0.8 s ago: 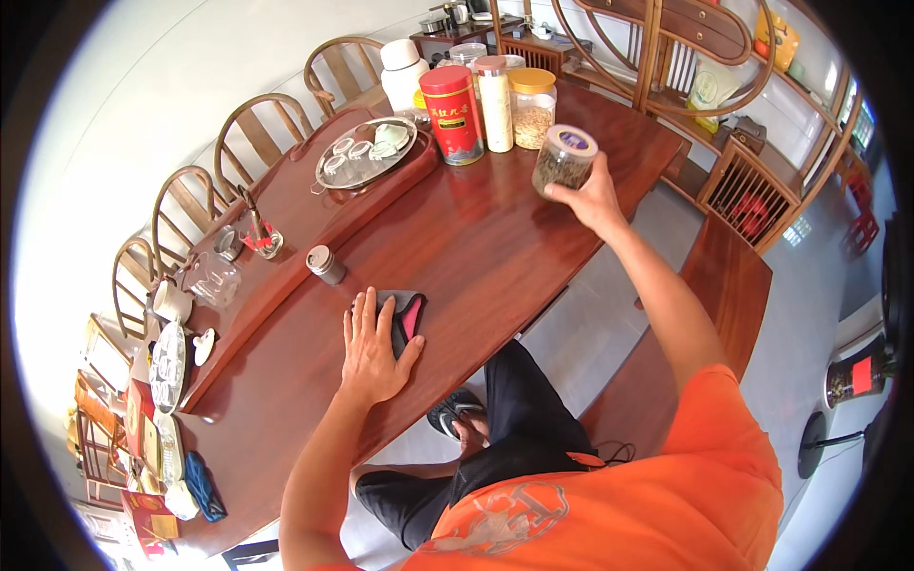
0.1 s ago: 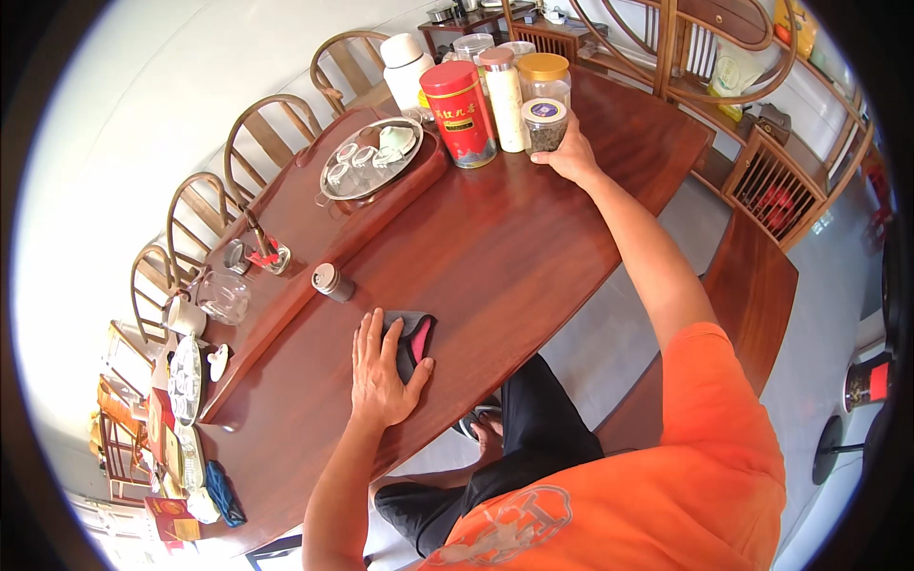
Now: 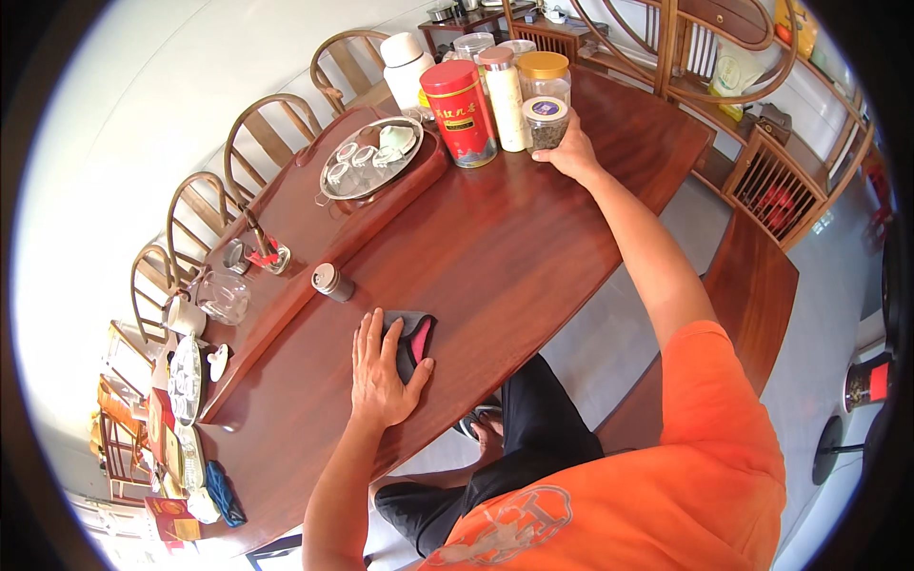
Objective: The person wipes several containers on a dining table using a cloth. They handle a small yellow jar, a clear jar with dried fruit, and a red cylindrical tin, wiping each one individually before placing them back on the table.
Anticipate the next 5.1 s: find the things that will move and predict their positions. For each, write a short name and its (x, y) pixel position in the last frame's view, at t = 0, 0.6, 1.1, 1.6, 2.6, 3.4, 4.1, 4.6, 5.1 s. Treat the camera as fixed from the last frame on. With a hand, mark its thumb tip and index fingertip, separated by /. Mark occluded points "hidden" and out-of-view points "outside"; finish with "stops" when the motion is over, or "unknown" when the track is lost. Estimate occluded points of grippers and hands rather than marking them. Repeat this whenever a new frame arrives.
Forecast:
gray and pink cloth: (410, 340) (405, 336) (369, 351) (396, 442) (402, 488) (460, 348) (309, 459) (295, 454) (310, 448)
left hand: (426, 363)/(398, 323) (414, 355)/(393, 322) (367, 341)/(369, 327) (365, 419)/(378, 418) (343, 397)/(367, 408) (408, 413)/(372, 386) (251, 482)/(225, 482) (233, 498)/(233, 497) (242, 505)/(230, 499)
right hand: (534, 154)/(567, 107) (546, 151)/(584, 117) (432, 346)/(424, 305) (424, 379)/(437, 386) (442, 392)/(429, 376) (439, 351)/(439, 283) (335, 469)/(303, 448) (350, 478)/(317, 463) (349, 488)/(325, 473)

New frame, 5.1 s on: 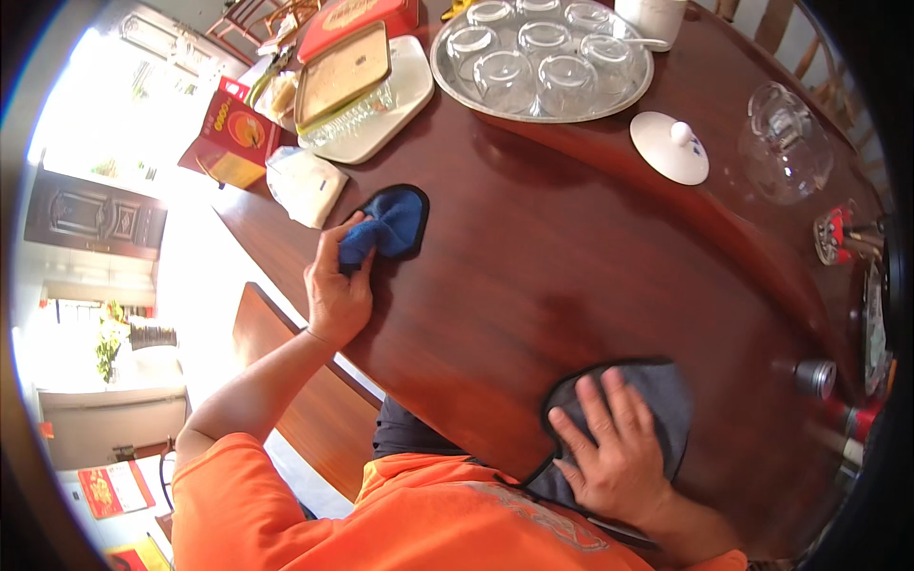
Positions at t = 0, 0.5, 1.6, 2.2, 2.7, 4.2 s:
gray and pink cloth: (623, 425) (659, 386) (699, 385) stops
blue and gray cloth: (386, 228) (383, 243) (476, 372) (496, 322) (519, 313) (509, 338)
white plastic tissue pack: (306, 184) (306, 184) (306, 184) (306, 184) (319, 159) outside
left hand: (369, 244)/(362, 219) (388, 200)/(404, 206) (521, 279)/(553, 284) (360, 167)/(329, 158) (345, 164)/(327, 158) (432, 13)/outside
right hand: (564, 458)/(563, 411) (663, 345)/(687, 308) (611, 281)/(595, 247) (579, 257)/(582, 274) (578, 254)/(590, 246) (584, 301)/(579, 281)

